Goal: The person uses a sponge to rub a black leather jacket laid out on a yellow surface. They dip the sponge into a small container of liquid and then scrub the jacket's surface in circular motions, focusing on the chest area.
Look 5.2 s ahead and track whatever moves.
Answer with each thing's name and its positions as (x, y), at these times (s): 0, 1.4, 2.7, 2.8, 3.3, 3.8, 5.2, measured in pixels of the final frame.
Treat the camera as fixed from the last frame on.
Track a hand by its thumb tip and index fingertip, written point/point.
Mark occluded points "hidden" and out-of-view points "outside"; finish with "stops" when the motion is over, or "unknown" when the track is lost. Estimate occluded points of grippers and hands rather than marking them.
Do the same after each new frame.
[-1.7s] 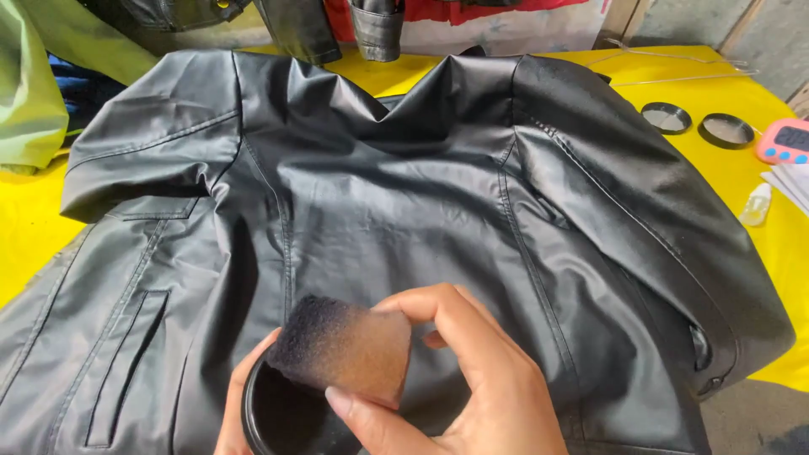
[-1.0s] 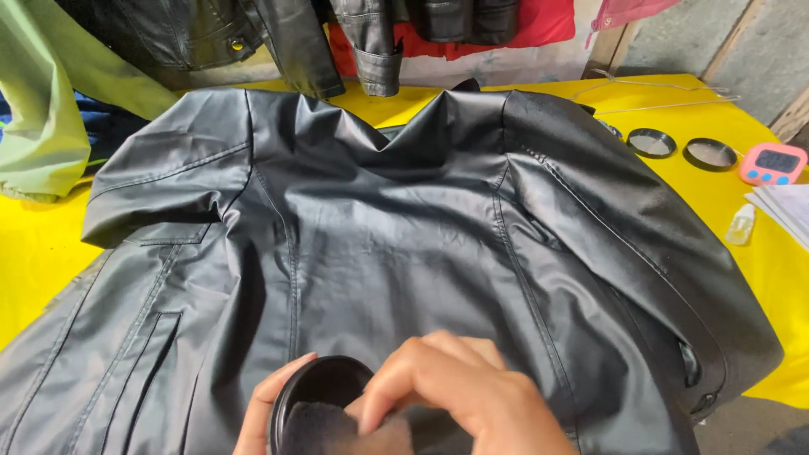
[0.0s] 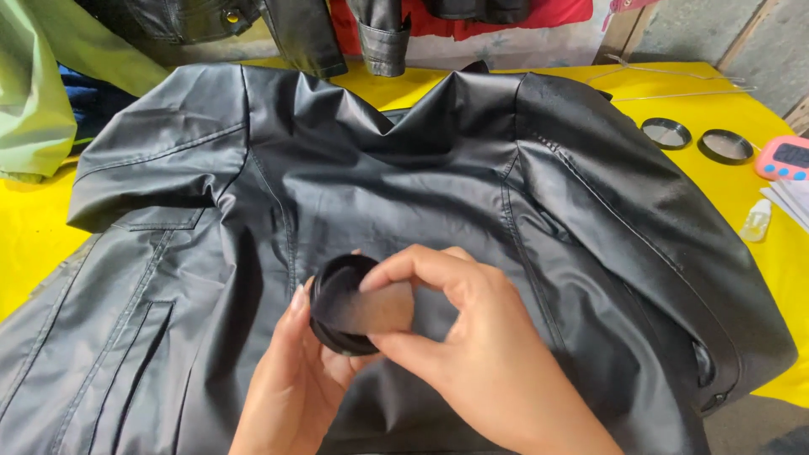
black-stained tan sponge: (367, 306) (392, 306) (360, 327) (349, 350) (354, 336) (341, 381) (352, 332)
small round black polish container: (350, 305) (329, 364) (349, 352) (348, 347) (338, 330) (330, 332) (336, 353)
left hand: (304, 294)/(358, 271) (243, 367)/(334, 313) (291, 311)/(374, 315) (295, 309)/(375, 352) (287, 313)/(367, 322) (288, 318)/(363, 318) (281, 327)/(357, 304)
right hand: (386, 333)/(364, 293) (406, 331)/(399, 267) (403, 364)/(374, 376) (402, 340)/(376, 354) (408, 338)/(377, 340) (397, 370)/(349, 372) (363, 373)/(350, 384)

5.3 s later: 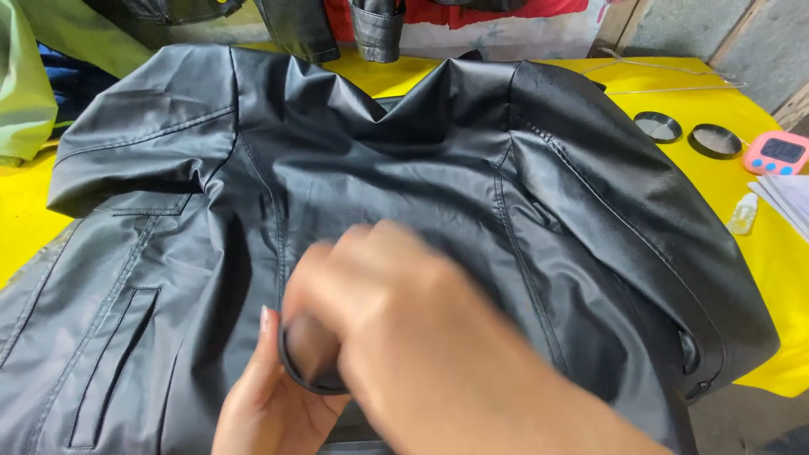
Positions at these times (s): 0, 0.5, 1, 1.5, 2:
black-stained tan sponge: (311, 344) (339, 314) (325, 314) (358, 305) (398, 294)
small round black polish container: (324, 346) (336, 339) (333, 337) (314, 330) (309, 349)
left hand: (267, 311)/(352, 302) (276, 312)/(355, 310) (279, 309)/(352, 298) (270, 316)/(340, 301) (254, 317)/(337, 291)
right hand: (374, 352)/(342, 353) (371, 345)/(356, 357) (354, 328)/(349, 324) (345, 352)/(337, 361) (404, 301)/(399, 246)

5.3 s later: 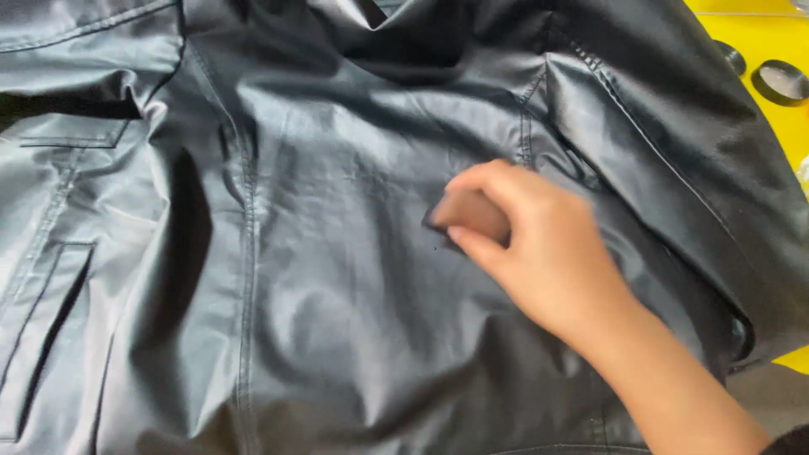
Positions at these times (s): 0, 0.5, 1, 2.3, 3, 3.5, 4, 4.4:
black-stained tan sponge: (465, 215) (458, 227) (465, 209) (289, 214) (269, 191) (254, 226) (308, 259) (342, 239)
right hand: (454, 256)/(440, 218) (447, 239)/(445, 211) (448, 233)/(447, 208) (281, 247)/(302, 204) (276, 219)/(257, 187) (273, 242)/(242, 218) (332, 272)/(299, 257) (363, 260)/(328, 241)

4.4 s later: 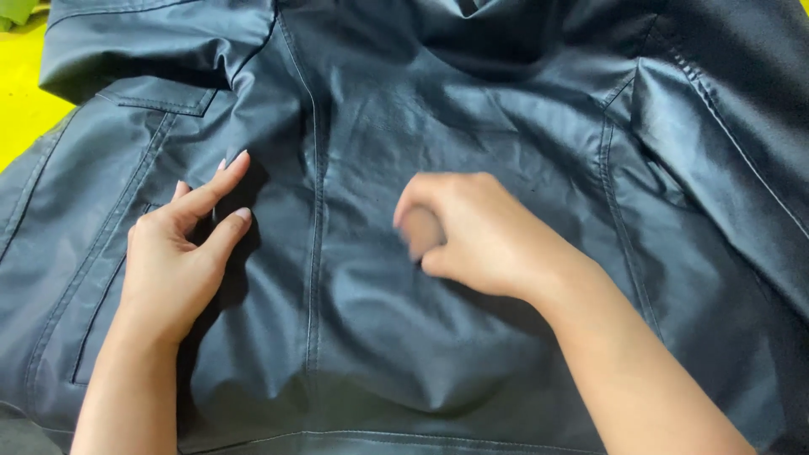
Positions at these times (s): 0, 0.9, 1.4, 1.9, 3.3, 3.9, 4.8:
black-stained tan sponge: (420, 231) (403, 222) (401, 211) (375, 229) (423, 246) (399, 277) (374, 163)
right hand: (440, 255)/(404, 232) (416, 236)/(389, 210) (418, 229)/(399, 193) (378, 263)/(355, 244) (419, 284)/(396, 249) (409, 294)/(390, 265) (372, 195)/(368, 167)

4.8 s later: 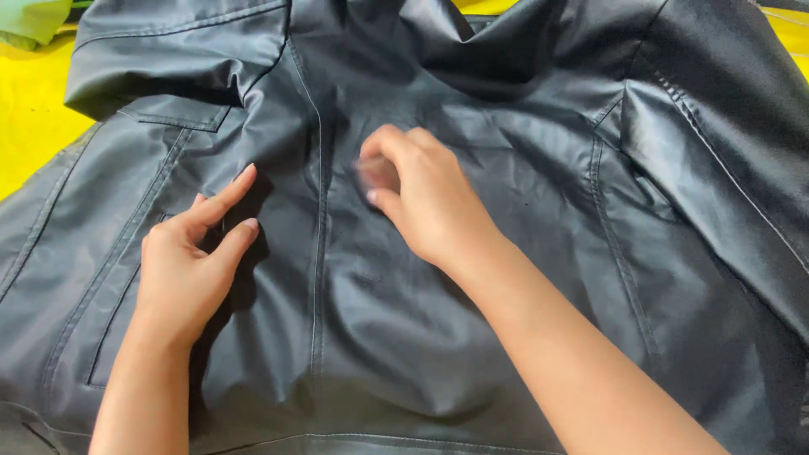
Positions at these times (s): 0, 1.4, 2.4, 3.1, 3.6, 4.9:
black-stained tan sponge: (375, 176) (408, 147) (448, 268) (547, 181) (487, 248) (497, 197)
left hand: (249, 230)/(250, 169) (248, 229)/(249, 168) (249, 238)/(261, 173) (246, 241)/(253, 174) (419, 248)/(413, 208) (473, 233)/(493, 192)
right hand: (373, 205)/(369, 180) (419, 175)/(394, 143) (481, 251)/(446, 267) (548, 194)/(553, 146) (493, 272)/(513, 231) (606, 218)/(596, 185)

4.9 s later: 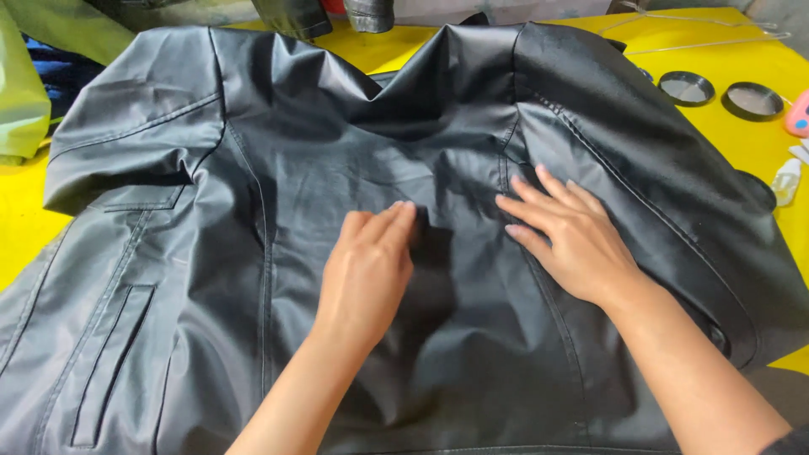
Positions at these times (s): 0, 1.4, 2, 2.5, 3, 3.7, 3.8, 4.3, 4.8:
black-stained tan sponge: (415, 221) (397, 230) (423, 253) (388, 244) (281, 201) (453, 215) (474, 225) (475, 225) (524, 258)
left hand: (400, 256)/(410, 218) (386, 249)/(387, 220) (405, 267)/(422, 254) (377, 282)/(397, 255) (263, 222)/(272, 191) (447, 211)/(449, 197) (466, 220)/(469, 209) (489, 252)/(459, 223) (591, 400)/(559, 328)
right hand: (513, 223)/(503, 195) (522, 217)/(514, 191) (522, 219)/(514, 196) (523, 221)/(516, 196) (521, 223)/(514, 198) (533, 214)/(512, 194) (541, 215)/(518, 201) (479, 243)/(464, 196) (529, 281)/(510, 266)

